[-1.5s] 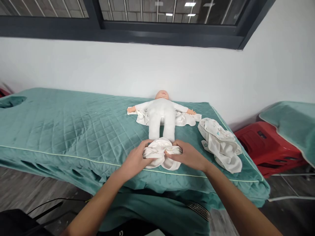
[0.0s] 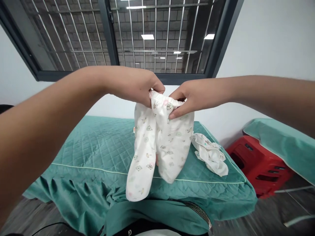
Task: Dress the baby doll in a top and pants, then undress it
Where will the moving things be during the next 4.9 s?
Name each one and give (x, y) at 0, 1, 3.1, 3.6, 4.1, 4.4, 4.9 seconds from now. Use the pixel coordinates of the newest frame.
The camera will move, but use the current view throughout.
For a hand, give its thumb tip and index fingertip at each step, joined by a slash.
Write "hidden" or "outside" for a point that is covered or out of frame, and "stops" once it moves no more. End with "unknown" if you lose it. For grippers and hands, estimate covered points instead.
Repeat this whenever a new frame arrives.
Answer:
baby doll: (161, 129) (161, 129) (127, 123) (120, 124) stops
white baby pants with green and pink print: (158, 138) (142, 120) (135, 141) (135, 141) (142, 145) (151, 142) (164, 135)
cream baby top: (177, 133) (177, 133) (177, 133) (177, 133) (157, 132) (160, 129) (173, 138)
left hand: (155, 93)/(148, 102) (151, 104)/(142, 91) (121, 118)/(122, 120) (115, 121)/(115, 124) (145, 145)/(144, 141) (152, 140)/(157, 137) (161, 129)/(160, 127)
right hand: (183, 68)/(186, 87) (143, 97)/(146, 96) (128, 112)/(132, 113) unknown

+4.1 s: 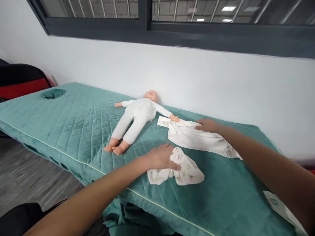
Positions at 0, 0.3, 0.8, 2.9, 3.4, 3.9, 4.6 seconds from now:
white baby pants with green and pink print: (177, 168) (210, 186) (278, 206) hidden hidden hidden hidden
cream baby top: (197, 138) (235, 155) hidden hidden hidden hidden hidden
white baby pants with teal print: outside outside outside outside outside (277, 181) (242, 160)
white baby top with teal-print sleeves: outside outside outside outside outside (276, 209) (250, 187)
left hand: (178, 161)/(175, 151) (196, 161)/(208, 159) (227, 150)/(224, 145) unknown
right hand: (194, 127)/(201, 125) (211, 128)/(204, 128) (270, 178)/(253, 147) outside/(241, 218) (313, 212)/outside (261, 164)/(250, 153) (212, 150)/(209, 144)

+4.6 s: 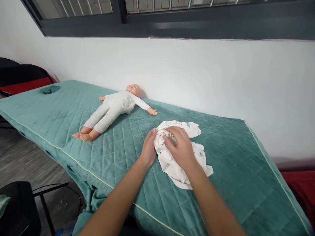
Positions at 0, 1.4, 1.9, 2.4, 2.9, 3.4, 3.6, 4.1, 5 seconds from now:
white baby pants with teal print: (175, 141) hidden hidden hidden (261, 190) (256, 191) (284, 219) stops
white baby top with teal-print sleeves: (185, 169) (175, 152) (179, 155) (179, 157) (177, 157) (180, 178) hidden hidden (168, 165)
left hand: (157, 128)/(161, 131) (162, 135)/(160, 129) (163, 137)/(162, 131) (164, 139)/(162, 131) (163, 140)/(161, 132) (172, 152)/(170, 150) (192, 158)/(182, 157) (134, 105)/(146, 102) unknown

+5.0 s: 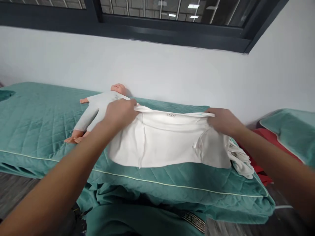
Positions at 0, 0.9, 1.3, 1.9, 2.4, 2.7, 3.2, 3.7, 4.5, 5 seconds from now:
white baby top with teal-print sleeves: (170, 139) (165, 139) (167, 136) (166, 132) (167, 132) (168, 131) (167, 129) (168, 127) (167, 126) (163, 124)
right hand: (211, 118)/(203, 116) (171, 126)/(176, 121) (173, 122)/(177, 118) (172, 120)/(179, 116) (172, 121)/(178, 117) (173, 118)/(181, 112) (172, 115)/(178, 112) (170, 122)/(176, 117) (178, 148)/(179, 143) (170, 134)/(171, 131)

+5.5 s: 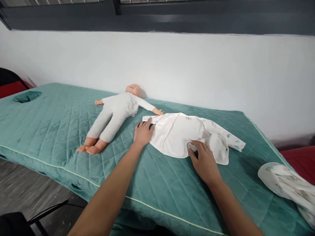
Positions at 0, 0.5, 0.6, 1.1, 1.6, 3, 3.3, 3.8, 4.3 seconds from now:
white baby top with teal-print sleeves: (183, 135) (183, 136) (183, 137) (184, 138) (186, 140) (189, 139) (187, 139) (184, 139) (181, 141)
left hand: (153, 125)/(151, 118) (144, 120)/(144, 116) (143, 120)/(144, 117) (143, 121)/(143, 118) (143, 122)/(144, 119) (214, 168)/(214, 161) (223, 168)/(217, 168) (219, 140)/(215, 135) unknown
right hand: (191, 149)/(189, 143) (210, 157)/(201, 154) (216, 162)/(209, 162) (231, 144)/(241, 142) (244, 136)/(242, 132) (227, 136)/(226, 136) (236, 135)/(242, 134) (240, 133)/(243, 133) (242, 132)/(242, 132)

